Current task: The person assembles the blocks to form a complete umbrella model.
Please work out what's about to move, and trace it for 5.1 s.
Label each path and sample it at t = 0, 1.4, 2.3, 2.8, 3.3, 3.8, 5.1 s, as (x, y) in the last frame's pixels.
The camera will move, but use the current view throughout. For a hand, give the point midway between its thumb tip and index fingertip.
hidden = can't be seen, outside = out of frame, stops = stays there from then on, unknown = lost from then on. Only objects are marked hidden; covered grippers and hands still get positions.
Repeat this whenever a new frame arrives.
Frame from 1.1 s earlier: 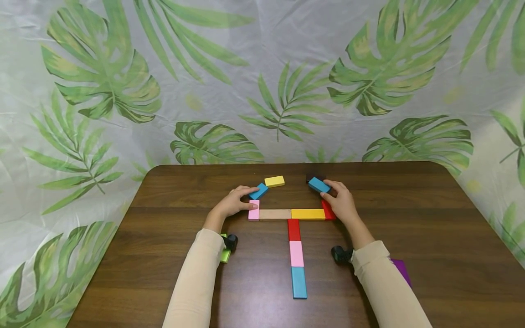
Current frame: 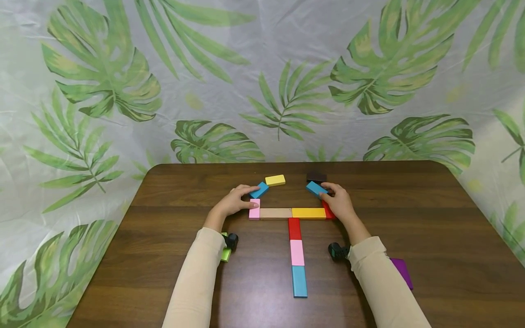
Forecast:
dark brown block: (316, 178) (316, 178) (316, 178) (317, 178) (317, 177) (310, 174) (296, 179)
right hand: (323, 188) (328, 184) (327, 178) (325, 177) (325, 177) (318, 173) (304, 179)

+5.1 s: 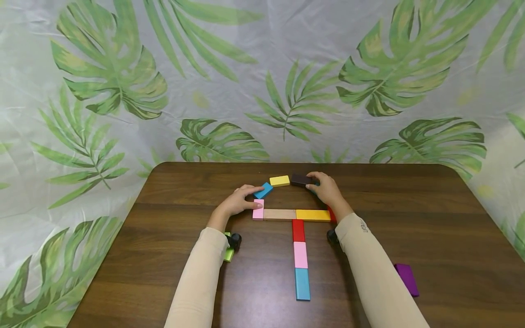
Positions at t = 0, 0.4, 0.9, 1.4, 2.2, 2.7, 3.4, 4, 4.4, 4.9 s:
left hand: (266, 196) (266, 196) (266, 196) (267, 188) (277, 186) stops

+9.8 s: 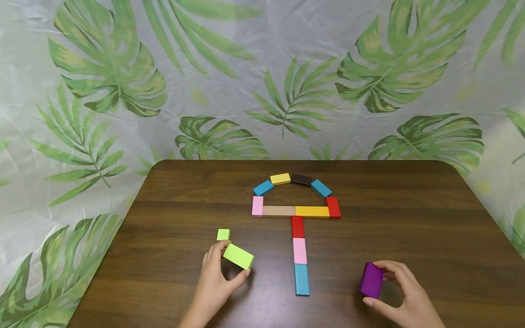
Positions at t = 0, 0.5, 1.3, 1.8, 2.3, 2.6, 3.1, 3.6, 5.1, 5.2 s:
lime green rectangular block: (239, 256) (264, 273) (272, 290) (272, 293) (270, 292) (270, 294) (271, 296) (274, 299) stops
purple block: (372, 281) (335, 295) (314, 310) (310, 315) (307, 316) (302, 316) (297, 314) stops
left hand: (244, 255) (267, 272) (277, 290) (276, 291) (273, 287) (272, 288) (273, 291) (275, 294) (276, 285) (274, 279)
right hand: (371, 279) (336, 294) (316, 311) (308, 315) (309, 316) (306, 316) (302, 315) (301, 314) (296, 301) (296, 301)

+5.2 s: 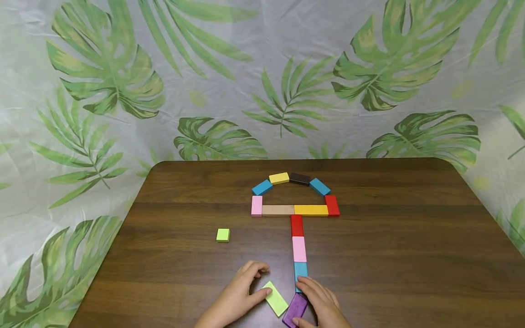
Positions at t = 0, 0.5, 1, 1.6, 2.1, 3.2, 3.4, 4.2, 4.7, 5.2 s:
small lime green square block: (223, 235) (223, 235) (223, 235) (223, 235) (223, 235) (248, 237) (254, 242) (265, 262) (266, 265) (266, 269)
left hand: (274, 277) (252, 248) (233, 233) (227, 232) (229, 233) (254, 236) (259, 241) (271, 260) (271, 263) (271, 267)

